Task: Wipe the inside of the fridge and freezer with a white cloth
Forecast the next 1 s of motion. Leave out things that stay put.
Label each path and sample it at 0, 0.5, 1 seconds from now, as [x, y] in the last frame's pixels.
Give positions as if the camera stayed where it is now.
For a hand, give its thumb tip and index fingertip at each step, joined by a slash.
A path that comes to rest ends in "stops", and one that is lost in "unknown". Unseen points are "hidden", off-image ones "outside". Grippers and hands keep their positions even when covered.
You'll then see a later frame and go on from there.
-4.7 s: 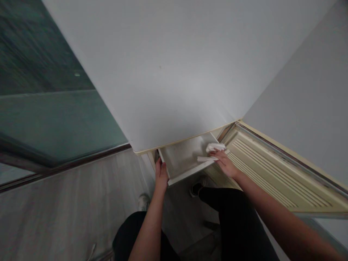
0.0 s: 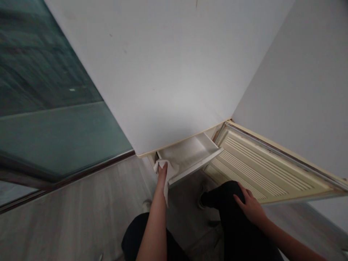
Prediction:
right hand: [235, 195]/[237, 184] [227, 187]/[224, 182] [227, 187]/[226, 184]

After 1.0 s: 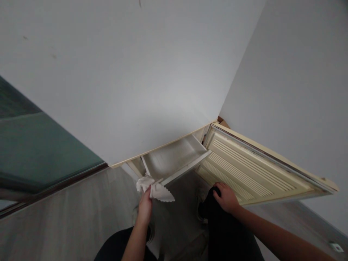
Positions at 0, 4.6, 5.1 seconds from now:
white cloth: [154, 189] hidden [161, 194]

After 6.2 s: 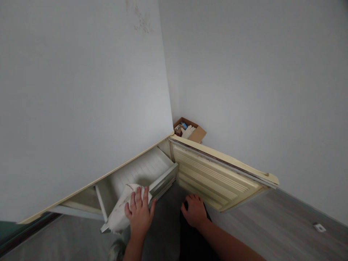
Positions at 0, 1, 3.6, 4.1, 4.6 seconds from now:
white cloth: [125, 207] [126, 206] hidden [141, 188] [148, 184]
white plastic freezer drawer: [139, 182] [139, 182] hidden [129, 173] [129, 173]
white plastic freezer drawer: [160, 191] [160, 191] [160, 191] [160, 191] [138, 181]

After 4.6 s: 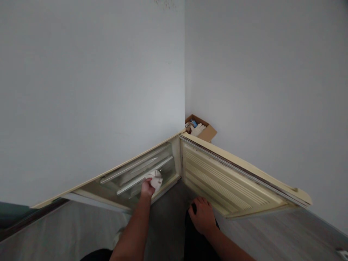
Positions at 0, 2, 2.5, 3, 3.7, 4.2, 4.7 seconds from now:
white cloth: [155, 179] [136, 174] [129, 188] [129, 192] [137, 195] [146, 203] [149, 200]
left hand: [153, 179]/[153, 173] [138, 168]/[142, 170] [129, 195]/[129, 189] [135, 195]/[137, 189] [133, 197]/[135, 190] [140, 204]/[142, 198] [143, 202]/[146, 195]

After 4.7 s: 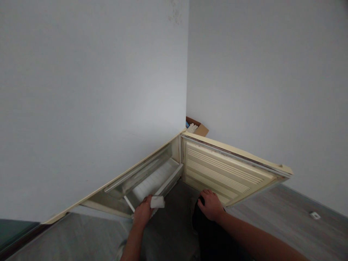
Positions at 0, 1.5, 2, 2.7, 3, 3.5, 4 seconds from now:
white cloth: [156, 203] [151, 195] [151, 194] [146, 202] [159, 205] [176, 213] [179, 207]
left hand: [150, 206]/[152, 199] [151, 197]/[148, 194] [152, 194]/[147, 197] [141, 192]/[142, 194] [157, 195]/[158, 191] [175, 206]/[177, 196] [177, 205]/[178, 207]
right hand: [199, 199]/[200, 199] [200, 199]/[201, 199] [200, 200]/[201, 199] [201, 200]/[201, 199] [188, 210]/[187, 198] [183, 210]/[184, 209] [185, 209]/[185, 209]

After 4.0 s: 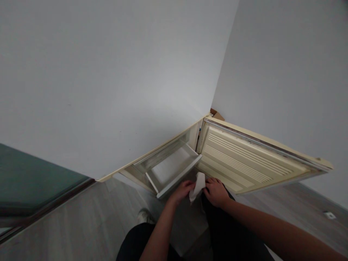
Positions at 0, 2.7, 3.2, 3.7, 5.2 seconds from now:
white cloth: [198, 186] hidden hidden [158, 176] [171, 175]
left hand: [197, 184]/[196, 186] [174, 188]/[171, 181] [178, 197]/[179, 191] unknown

